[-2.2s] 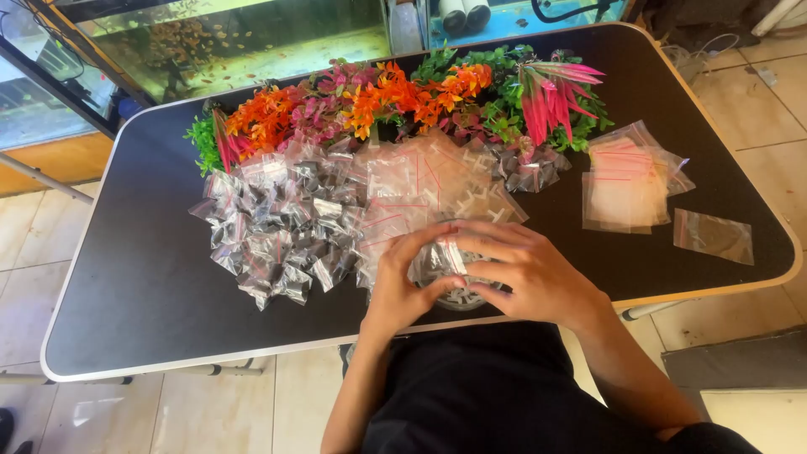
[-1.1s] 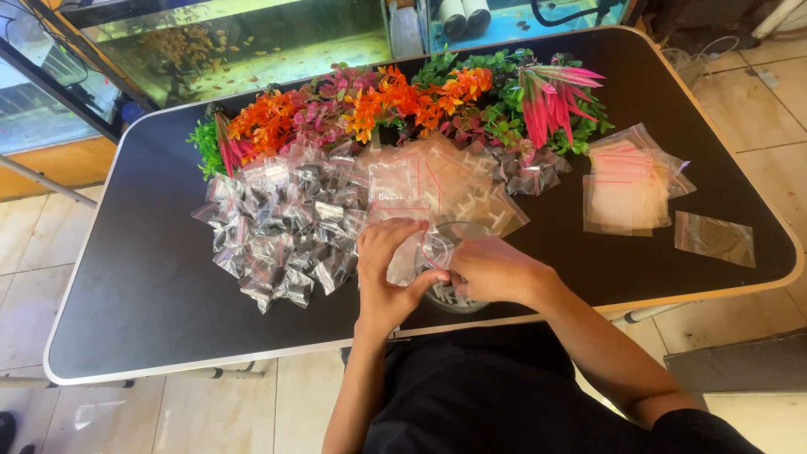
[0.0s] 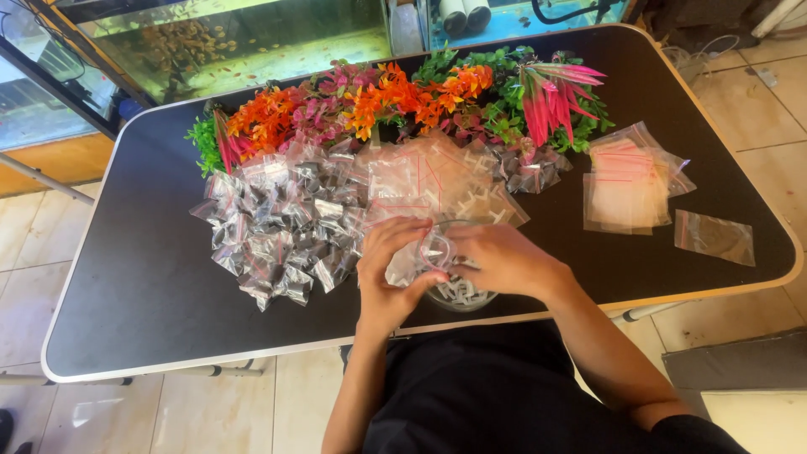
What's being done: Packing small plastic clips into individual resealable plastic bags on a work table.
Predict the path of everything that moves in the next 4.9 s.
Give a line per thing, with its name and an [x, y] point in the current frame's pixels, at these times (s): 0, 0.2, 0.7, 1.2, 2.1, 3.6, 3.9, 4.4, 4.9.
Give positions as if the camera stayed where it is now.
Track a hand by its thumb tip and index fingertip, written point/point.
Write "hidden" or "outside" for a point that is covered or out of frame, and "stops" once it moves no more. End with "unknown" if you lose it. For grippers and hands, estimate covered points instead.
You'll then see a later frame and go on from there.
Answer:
clear zip bag with red seal: [429, 252] [429, 249] [433, 254] [441, 250] [448, 256] [453, 257] [459, 262] [455, 263] [438, 263]
small white plastic clip: [454, 262] [459, 247] [458, 246] hidden hidden hidden hidden hidden hidden
left hand: [454, 279]/[428, 230] [455, 273]/[429, 227] [467, 278]/[439, 224] [449, 272]/[445, 224] [428, 243]/[430, 246] [430, 246]/[427, 247] [438, 248]/[438, 252] [437, 249]/[437, 255] [416, 244]/[418, 252]
right hand: [448, 265]/[443, 262] [469, 244]/[461, 245] [466, 236]/[456, 242] [464, 245]/[452, 222] [470, 243]/[465, 241] [456, 252]/[455, 228] [445, 261]/[441, 227] [445, 259]/[457, 235] [462, 258]/[480, 235]

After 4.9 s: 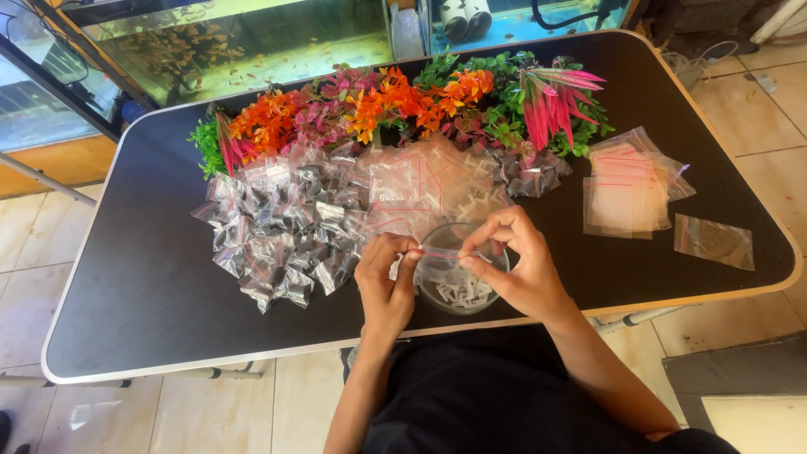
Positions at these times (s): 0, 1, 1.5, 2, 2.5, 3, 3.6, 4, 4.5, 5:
clear zip bag with red seal: hidden [618, 197] [619, 200] [623, 202] [463, 247] [463, 258] [452, 250] [438, 248] stops
left hand: [418, 246]/[420, 254] [367, 226]/[374, 225] [366, 227]/[373, 219] [381, 224]/[382, 218] [466, 272]/[464, 254] [460, 261]/[457, 256] [453, 260]/[442, 258] [449, 262]/[426, 261] [451, 262]/[431, 258] [451, 260]/[431, 256]
right hand: [463, 260]/[482, 237] [595, 219]/[591, 205] [592, 218]/[586, 214] [613, 195]/[607, 187] [465, 260]/[462, 259] [461, 264]/[472, 217] [456, 276]/[468, 212] [456, 285]/[444, 261] [453, 293]/[457, 278] [451, 293]/[456, 283]

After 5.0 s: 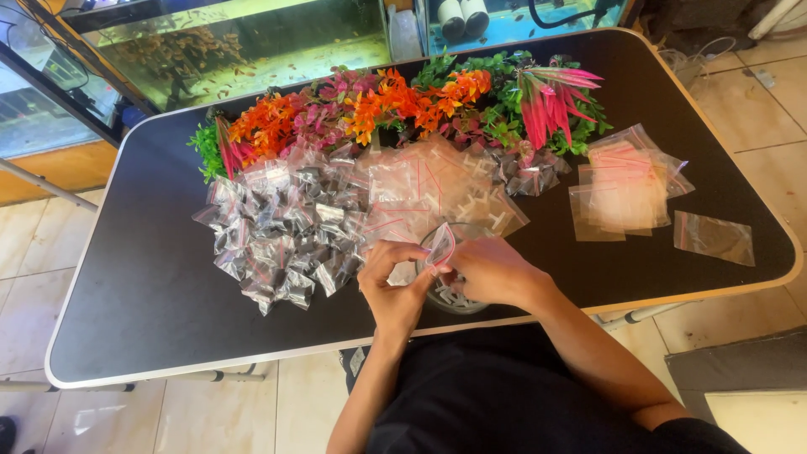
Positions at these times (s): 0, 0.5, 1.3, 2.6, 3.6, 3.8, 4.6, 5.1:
clear zip bag with red seal: [438, 247] [437, 247] [449, 250] [453, 258] [464, 261] [464, 262] stops
left hand: [449, 260]/[429, 256] [449, 260]/[428, 255] [460, 266]/[438, 255] [441, 251]/[435, 247] [448, 256]/[444, 255] [446, 253]/[443, 256] [447, 261]/[445, 266] [446, 261]/[445, 265]
right hand: [451, 292]/[456, 282] [444, 280]/[450, 271] [473, 243]/[466, 250] [471, 249]/[469, 221] [460, 257]/[451, 229] [455, 260]/[446, 232] [454, 265]/[447, 243] [455, 267]/[456, 248]

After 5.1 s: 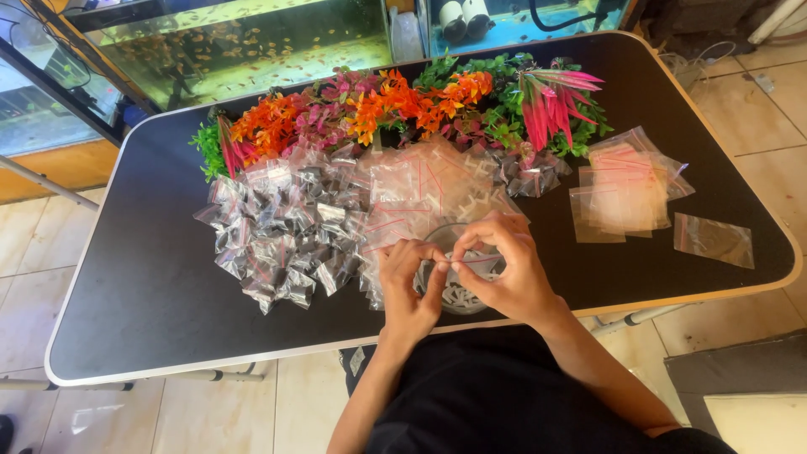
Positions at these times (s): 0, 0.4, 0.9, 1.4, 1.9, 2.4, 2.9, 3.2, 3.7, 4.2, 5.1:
clear zip bag with red seal: [468, 267] [455, 269] [443, 269] [443, 267] [469, 241] [506, 195] [476, 204] hidden hidden hidden hidden
clear zip bag with red seal: hidden hidden hidden hidden hidden hidden hidden [606, 211] [598, 207] [493, 223] [442, 257]
left hand: [447, 260]/[446, 264] [434, 259]/[432, 266] [417, 256]/[417, 264] [414, 257]/[413, 264] [423, 247]/[421, 245] [446, 255]/[438, 250] [447, 256]/[440, 254] [444, 256]/[439, 254] [446, 257]/[443, 259] [459, 261]/[453, 243] [449, 261]/[434, 238]
right hand: [455, 266]/[457, 247] [460, 264]/[471, 251] [469, 262]/[488, 255] [469, 259]/[497, 256] [491, 234]/[510, 227] [541, 194]/[561, 180] [493, 206]/[495, 173] [531, 197]/[528, 182] [594, 225]/[590, 225] [533, 216]/[526, 214] [459, 260]/[462, 253]

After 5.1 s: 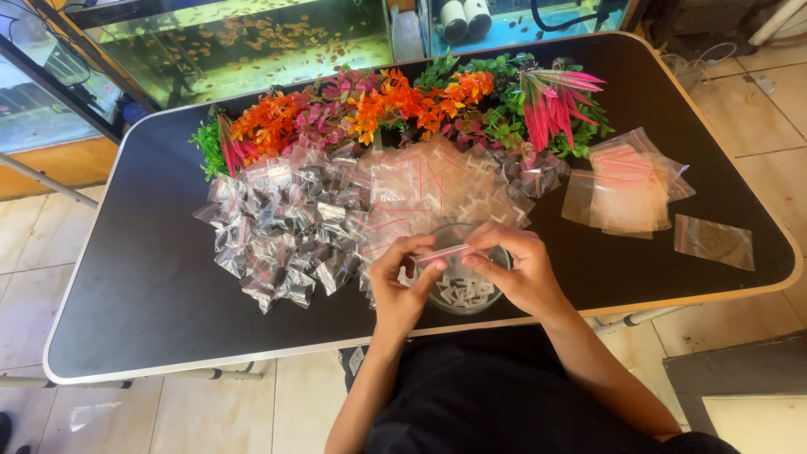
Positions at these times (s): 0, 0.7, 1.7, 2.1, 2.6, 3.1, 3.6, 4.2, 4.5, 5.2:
clear zip bag with red seal: [443, 257] [443, 269] [432, 274] [439, 262] [432, 270] [447, 263] [447, 276] [446, 270] [444, 273] [456, 265]
left hand: [449, 262]/[434, 239] [460, 268]/[437, 266] [447, 261]/[435, 270] [442, 260]/[445, 256] [453, 258]/[450, 249] [483, 291]/[453, 226] [480, 300]/[468, 239] [467, 290]/[456, 243] [473, 295]/[463, 244] [480, 282]/[469, 241]
right hand: [460, 260]/[462, 254] [454, 263]/[447, 241] [466, 272]/[442, 284] [460, 278]/[445, 279] [459, 289]/[446, 274] [465, 303]/[472, 292] [458, 310]/[461, 289] [463, 310]/[463, 286] [463, 313]/[462, 291] [469, 302]/[473, 286]

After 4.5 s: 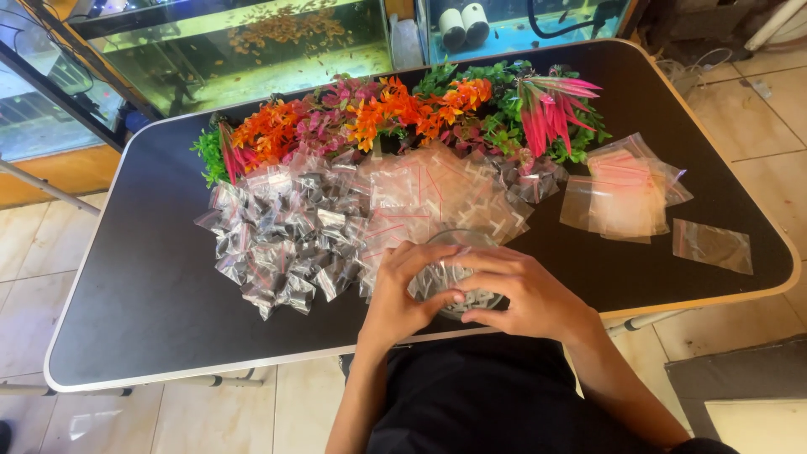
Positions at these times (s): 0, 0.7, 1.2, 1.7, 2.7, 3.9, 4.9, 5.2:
clear zip bag with red seal: [440, 277] [452, 270] [442, 264] [427, 252] [427, 257] [435, 260] [450, 260] [457, 252]
left hand: [469, 299]/[459, 249] [476, 287]/[465, 246] [468, 279]/[449, 242] [449, 263]/[424, 229] [455, 269]/[427, 231] [467, 284]/[438, 232] [455, 273]/[418, 223] [443, 262]/[420, 225]
right hand: [460, 317]/[459, 296] [467, 307]/[470, 291] [466, 290]/[453, 267] [460, 273]/[449, 268] [460, 290]/[461, 286] [465, 264]/[461, 261] [467, 247]/[464, 213] [477, 229]/[483, 199]

